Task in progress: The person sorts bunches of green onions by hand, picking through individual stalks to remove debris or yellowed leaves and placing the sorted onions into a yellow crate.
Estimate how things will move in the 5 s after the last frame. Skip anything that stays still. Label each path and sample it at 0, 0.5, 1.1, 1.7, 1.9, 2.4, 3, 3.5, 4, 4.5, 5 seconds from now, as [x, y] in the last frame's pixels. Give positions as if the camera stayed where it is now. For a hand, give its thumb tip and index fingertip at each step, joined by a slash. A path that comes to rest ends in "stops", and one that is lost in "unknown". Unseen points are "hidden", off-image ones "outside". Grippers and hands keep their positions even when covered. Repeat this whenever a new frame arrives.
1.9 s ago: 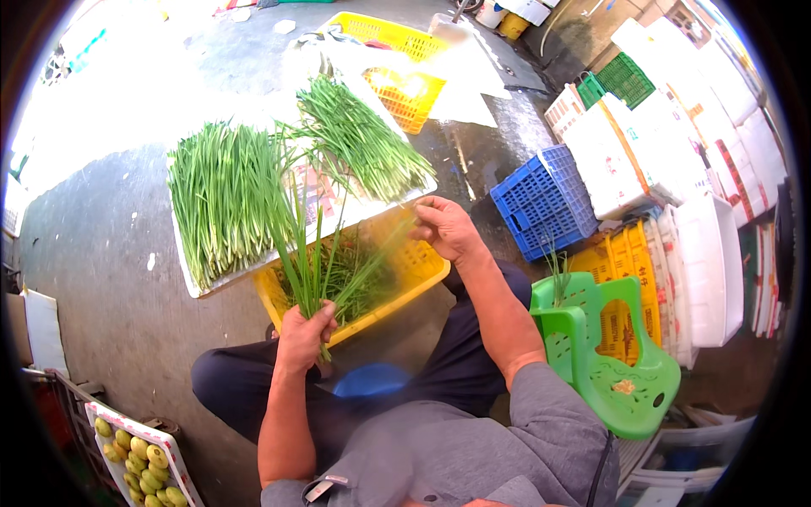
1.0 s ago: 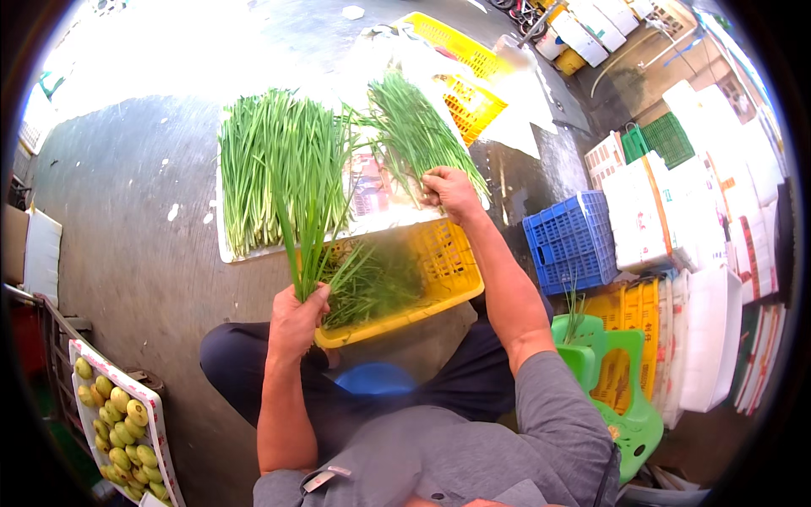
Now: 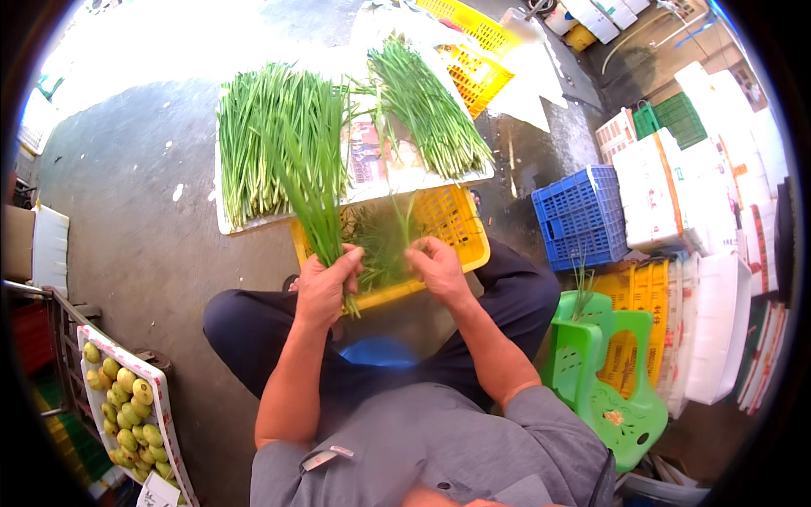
bunch of green onions: [319, 218] [338, 222] [343, 228] [359, 239] [363, 240] [355, 240] [292, 220] [271, 217] [271, 218] [336, 213] [350, 217]
green onion stalk: [403, 218] [379, 255] [369, 224] [388, 232] [399, 229] [426, 224] hidden hidden hidden hidden hidden
green onion stalk: hidden hidden hidden hidden hidden hidden hidden hidden [391, 137] [387, 214] [375, 228]
left hand: [354, 252]/[357, 251] [369, 256]/[369, 255] [371, 262]/[372, 262] [376, 274]/[374, 278] [376, 284]/[373, 288] [361, 284]/[357, 289] [326, 262]/[331, 256] [314, 252]/[314, 247] [318, 251]/[319, 248] [373, 249]/[373, 249] [382, 243]/[378, 253]
right hand: [409, 251]/[409, 252] [389, 282]/[390, 279] [402, 262]/[398, 248] [412, 202]/[406, 208] [416, 190]/[414, 197] [468, 185]/[465, 193] [418, 245]/[419, 233] [386, 144]/[397, 146] [396, 153]/[407, 158] [415, 230]/[408, 230] [406, 260]/[401, 260]

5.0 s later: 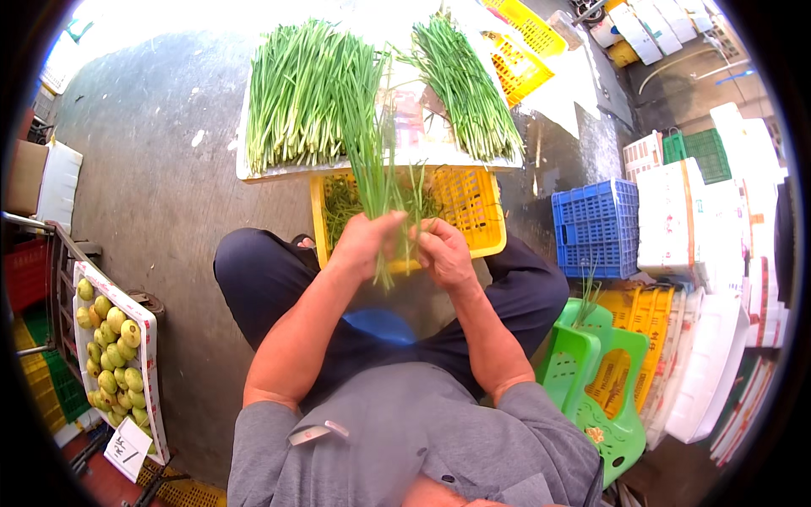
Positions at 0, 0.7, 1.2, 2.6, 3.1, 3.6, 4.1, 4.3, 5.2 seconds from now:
bunch of green onions: [371, 181] [360, 182] [359, 208] [343, 221] [344, 219] [337, 199] [302, 183] [305, 168] [332, 144]
green onion stalk: [395, 196] [382, 205] [391, 216] [397, 243] [386, 247] [381, 228] hidden hidden hidden
left hand: [400, 212]/[394, 222] [387, 218]/[382, 222] [384, 250]/[382, 250] [367, 264]/[362, 260] [367, 259]/[361, 255] [366, 229]/[364, 226] [340, 219]/[341, 216] [344, 203]/[344, 202] [365, 189]/[367, 188]
right hand: [422, 233]/[417, 233] [469, 245]/[465, 240] [413, 231]/[408, 230] [437, 217]/[436, 212] [413, 231]/[410, 228] [429, 219]/[433, 220] [445, 218]/[442, 209] [423, 227]/[416, 210] [449, 150]/[455, 158]

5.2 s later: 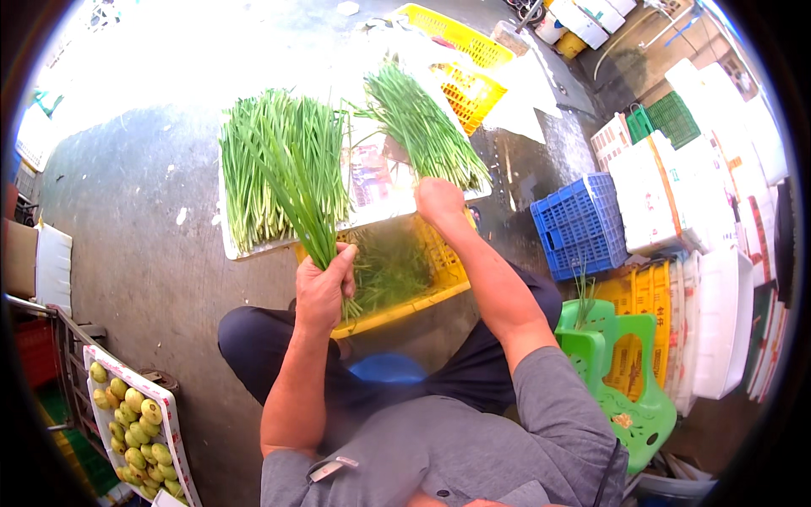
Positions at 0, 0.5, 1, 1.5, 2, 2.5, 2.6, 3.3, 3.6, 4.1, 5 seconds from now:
bunch of green onions: [308, 215] [323, 222] [340, 228] [354, 267] [357, 288] [355, 295] [355, 292] [342, 293] [344, 295] [303, 266] [326, 191]
green onion stalk: [413, 155] [400, 204] [369, 235] [397, 246] [418, 258] [428, 268] [430, 267] [425, 268] [429, 276] [391, 281] hidden
left hand: [347, 251]/[348, 250] [361, 253]/[362, 253] [377, 261]/[372, 258] [380, 303]/[380, 302] [376, 327]/[376, 327] [372, 338]/[372, 341] [371, 339]/[370, 342] [358, 339]/[358, 340] [361, 344]/[358, 345] [315, 324]/[313, 327] [352, 210]/[358, 213]
right hand: [419, 192]/[427, 198] [409, 265]/[410, 269] [383, 321]/[388, 319] [389, 280]/[383, 281] [429, 251]/[424, 257] [475, 222]/[464, 226] [477, 220]/[467, 224] [470, 225]/[464, 227] [474, 222]/[470, 224] [491, 229]/[488, 233] [436, 195]/[445, 197]

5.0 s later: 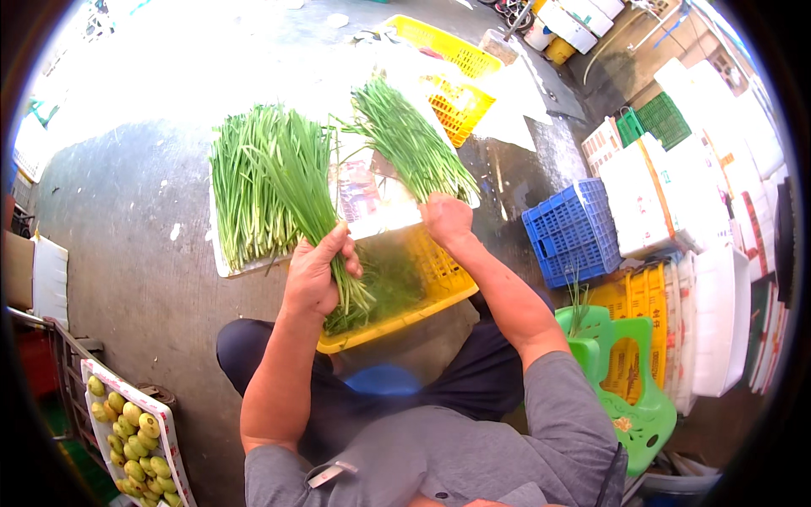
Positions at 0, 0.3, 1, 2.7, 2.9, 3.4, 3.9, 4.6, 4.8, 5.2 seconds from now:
bunch of green onions: [312, 209] [305, 212] [323, 221] [335, 234] [329, 233] [336, 243] [329, 242] [328, 242] [330, 244] [327, 260]
green onion stalk: hidden [404, 176] [389, 216] [363, 245] [362, 244] [368, 255] [360, 255] [359, 254] [362, 253] [362, 262]
left hand: [338, 228]/[344, 230] [335, 237]/[336, 239] [355, 247]/[351, 248] [362, 269]/[362, 270] [359, 269]/[358, 269] [362, 279]/[362, 278] [356, 277]/[358, 277] [354, 276]/[353, 274] [355, 283]/[355, 278] [353, 295]/[354, 291]
right hand: [425, 208]/[434, 210] [414, 216]/[421, 222] [416, 266]/[417, 275] [369, 292]/[374, 295] [366, 296]/[369, 298] [373, 273]/[370, 278] [374, 295]/[373, 297] [406, 299]/[403, 287] [384, 280]/[378, 275] [359, 278]/[353, 280]

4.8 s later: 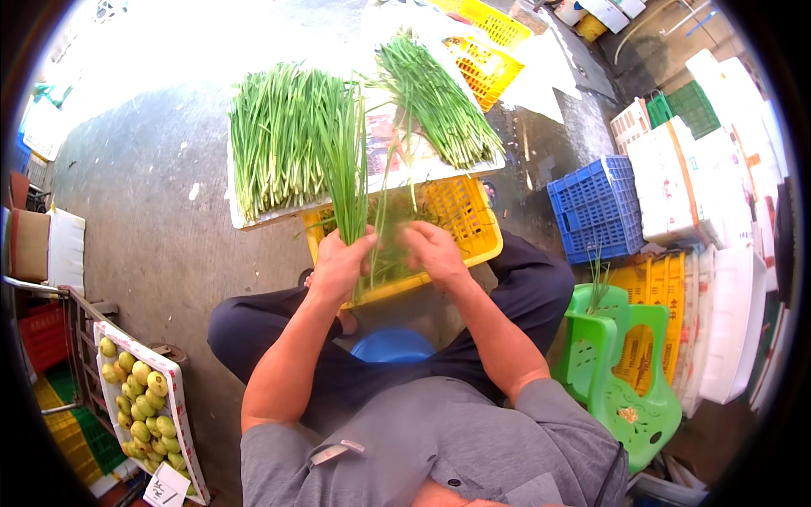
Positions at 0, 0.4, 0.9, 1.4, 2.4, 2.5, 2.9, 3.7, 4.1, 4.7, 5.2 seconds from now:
bunch of green onions: [348, 196] [345, 212] [349, 233] [313, 268] [312, 274] [302, 276] [306, 291] [276, 322] [237, 278] [326, 211] [337, 194]
green onion stalk: [381, 207] [381, 216] [378, 222] [370, 243] [392, 262] [370, 277] hidden hidden hidden hidden hidden
green onion stalk: [409, 161] [409, 161] [409, 161] [409, 161] [409, 161] [409, 161] [409, 161] [409, 161] [410, 152] [403, 208] [372, 196]
left hand: [373, 237]/[374, 233] [370, 249]/[371, 246] [372, 274]/[370, 272] [340, 311]/[338, 308] [334, 322]/[329, 321] [327, 325]/[324, 324] [329, 342]/[324, 342] [295, 377]/[291, 374] [283, 330]/[290, 316] [369, 239]/[362, 239] [373, 228]/[367, 225]
right hand: [403, 237]/[398, 232] [377, 232]/[371, 235] [386, 216]/[382, 223] [401, 187]/[397, 196] [433, 215]/[435, 225] [442, 216]/[445, 227] [375, 230]/[373, 241] [410, 234]/[410, 235] [403, 202]/[403, 216] [402, 248]/[408, 254] [385, 270]/[391, 273]

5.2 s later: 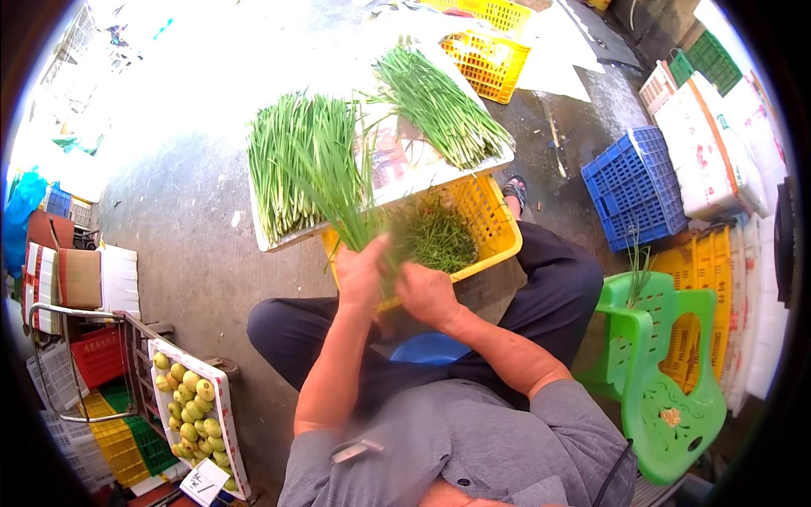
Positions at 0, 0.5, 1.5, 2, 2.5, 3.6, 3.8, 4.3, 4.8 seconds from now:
bunch of green onions: [346, 210] [343, 235] [344, 274] [337, 294] [329, 296] [309, 303] [272, 279] [262, 110] [300, 158]
green onion stalk: [376, 209] [371, 220] [392, 237] [400, 254] [418, 253] [385, 260] hidden hidden hidden
left hand: [384, 238]/[378, 236] [374, 264]/[372, 258] [369, 315]/[367, 309] [360, 336]/[358, 330] [350, 341]/[349, 332] [327, 351]/[324, 345] [295, 323]/[296, 312] [287, 111]/[283, 111] [319, 155]/[316, 161]
right hand: [402, 278]/[409, 280] [404, 239]/[395, 238] [410, 217]/[411, 230] [436, 193]/[430, 194] [454, 198]/[450, 197] [447, 208]/[449, 210] [450, 232]/[453, 229] [448, 249]/[456, 247] [442, 257]/[452, 256]

